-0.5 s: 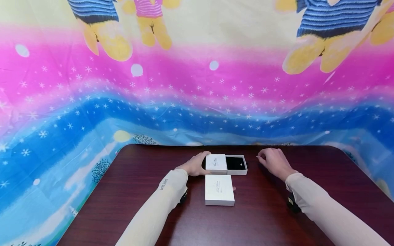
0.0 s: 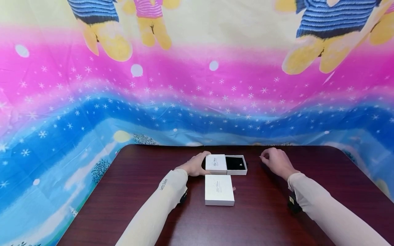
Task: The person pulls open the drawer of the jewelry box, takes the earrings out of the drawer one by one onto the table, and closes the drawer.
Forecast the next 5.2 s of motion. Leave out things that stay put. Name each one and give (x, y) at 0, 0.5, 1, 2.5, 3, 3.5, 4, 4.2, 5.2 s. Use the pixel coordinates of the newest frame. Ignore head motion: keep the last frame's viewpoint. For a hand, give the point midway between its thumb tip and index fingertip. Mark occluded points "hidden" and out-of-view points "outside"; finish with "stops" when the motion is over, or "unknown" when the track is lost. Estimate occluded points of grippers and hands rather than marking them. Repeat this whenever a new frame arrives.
small silver earring: (260, 157) (264, 157) (265, 160) (266, 162) (266, 162) (266, 162) (266, 162) (266, 162) hidden
right hand: (264, 158) (267, 159) (270, 162) (271, 165) (271, 165) (271, 165) (271, 164) (271, 164) (264, 155)

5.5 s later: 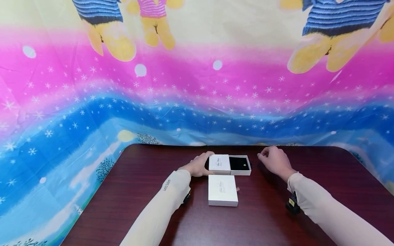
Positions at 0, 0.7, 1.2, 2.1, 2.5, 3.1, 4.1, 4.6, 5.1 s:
right hand: (262, 156) (252, 159) (249, 162) (248, 165) (248, 166) (248, 165) (250, 167) stops

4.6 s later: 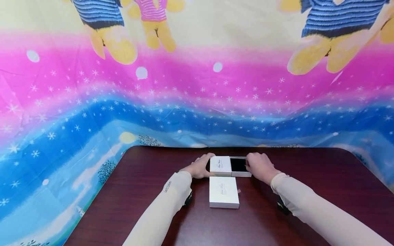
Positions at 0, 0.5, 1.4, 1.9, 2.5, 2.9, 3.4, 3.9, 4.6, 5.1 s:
small silver earring: hidden hidden hidden hidden (250, 160) (252, 160) (256, 160) (259, 160) (264, 161) (266, 161)
right hand: (252, 168) (253, 167) (253, 166) (252, 164) (254, 162) (257, 162) (261, 162) (263, 162) (268, 163) (270, 163)

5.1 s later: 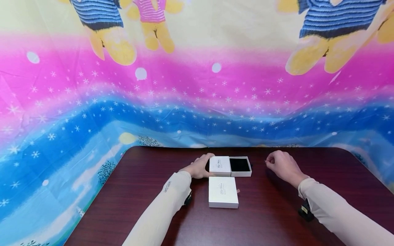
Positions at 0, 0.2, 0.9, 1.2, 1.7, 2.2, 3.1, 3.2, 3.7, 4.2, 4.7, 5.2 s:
small silver earring: (265, 161) (267, 161) (270, 161) (270, 162) (271, 164) (272, 165) (273, 167) stops
right hand: (269, 163) (269, 163) (273, 164) (274, 165) (276, 166) (277, 167) (278, 170) stops

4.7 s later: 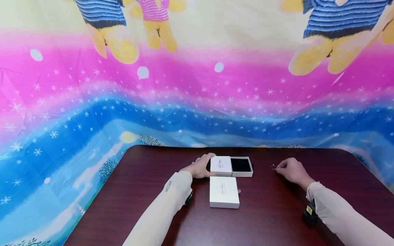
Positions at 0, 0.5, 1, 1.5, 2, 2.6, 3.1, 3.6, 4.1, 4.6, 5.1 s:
right hand: (280, 171) (280, 171) (280, 170) (279, 169) (280, 167) (279, 167) (277, 166) (274, 164) (269, 164) (265, 166) (261, 167)

